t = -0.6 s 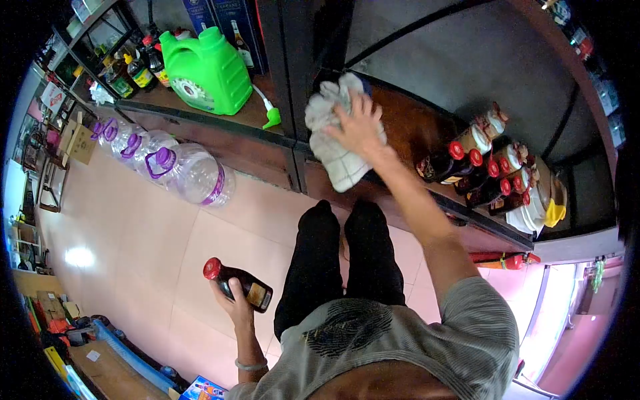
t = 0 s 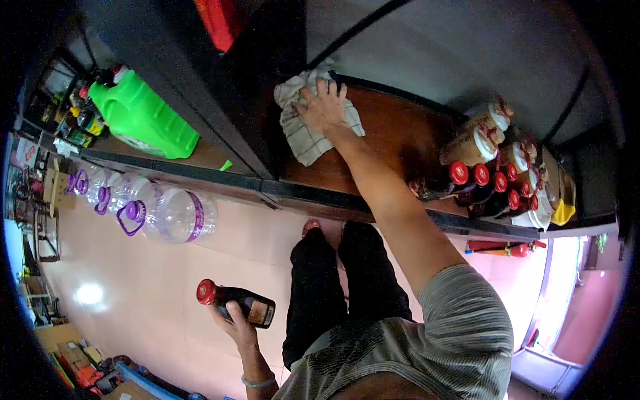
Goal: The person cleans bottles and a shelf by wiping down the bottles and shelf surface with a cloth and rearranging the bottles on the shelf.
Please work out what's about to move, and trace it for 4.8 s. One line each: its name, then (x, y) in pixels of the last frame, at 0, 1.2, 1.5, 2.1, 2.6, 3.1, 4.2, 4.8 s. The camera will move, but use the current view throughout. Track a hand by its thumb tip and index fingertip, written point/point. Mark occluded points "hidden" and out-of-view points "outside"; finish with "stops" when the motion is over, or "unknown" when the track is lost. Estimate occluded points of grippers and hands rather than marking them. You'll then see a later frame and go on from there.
white checked cloth: (312, 120) (406, 109) (315, 108) (315, 179) (364, 179) (371, 224) (461, 299) (469, 278)
dark sauce bottle with red cap: (238, 304) (227, 293) (223, 297) (250, 316) (267, 349) (357, 365) (475, 307) (443, 276)
left hand: (228, 301)/(209, 287) (219, 288)/(207, 279) (216, 293)/(206, 281) (237, 304)/(223, 283) (252, 331)/(228, 311) (361, 325)/(329, 316) (454, 290)/(442, 266) (430, 264)/(400, 235)
right hand: (299, 103)/(307, 87) (406, 105)/(426, 96) (304, 93)/(308, 81) (303, 183)/(301, 166) (360, 164)/(367, 152) (360, 218)/(365, 207) (472, 290)/(476, 272) (472, 277)/(484, 257)

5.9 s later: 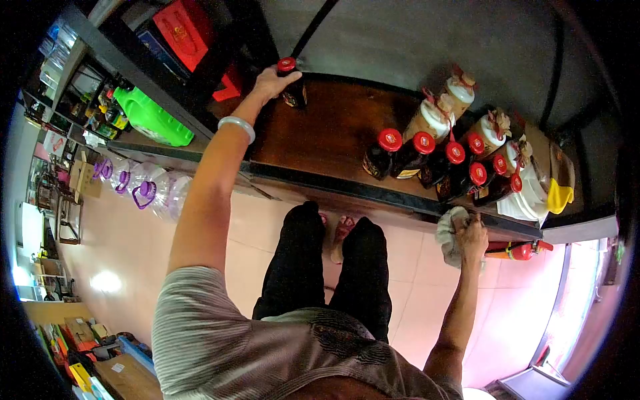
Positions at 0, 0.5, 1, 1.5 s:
left hand: (301, 73)/(283, 71) (304, 82)/(282, 64) (297, 75)/(275, 60) (330, 114)/(304, 92)
right hand: (456, 220)/(476, 212) (452, 224)/(464, 218) (455, 221)/(459, 219) (454, 220)/(457, 219)

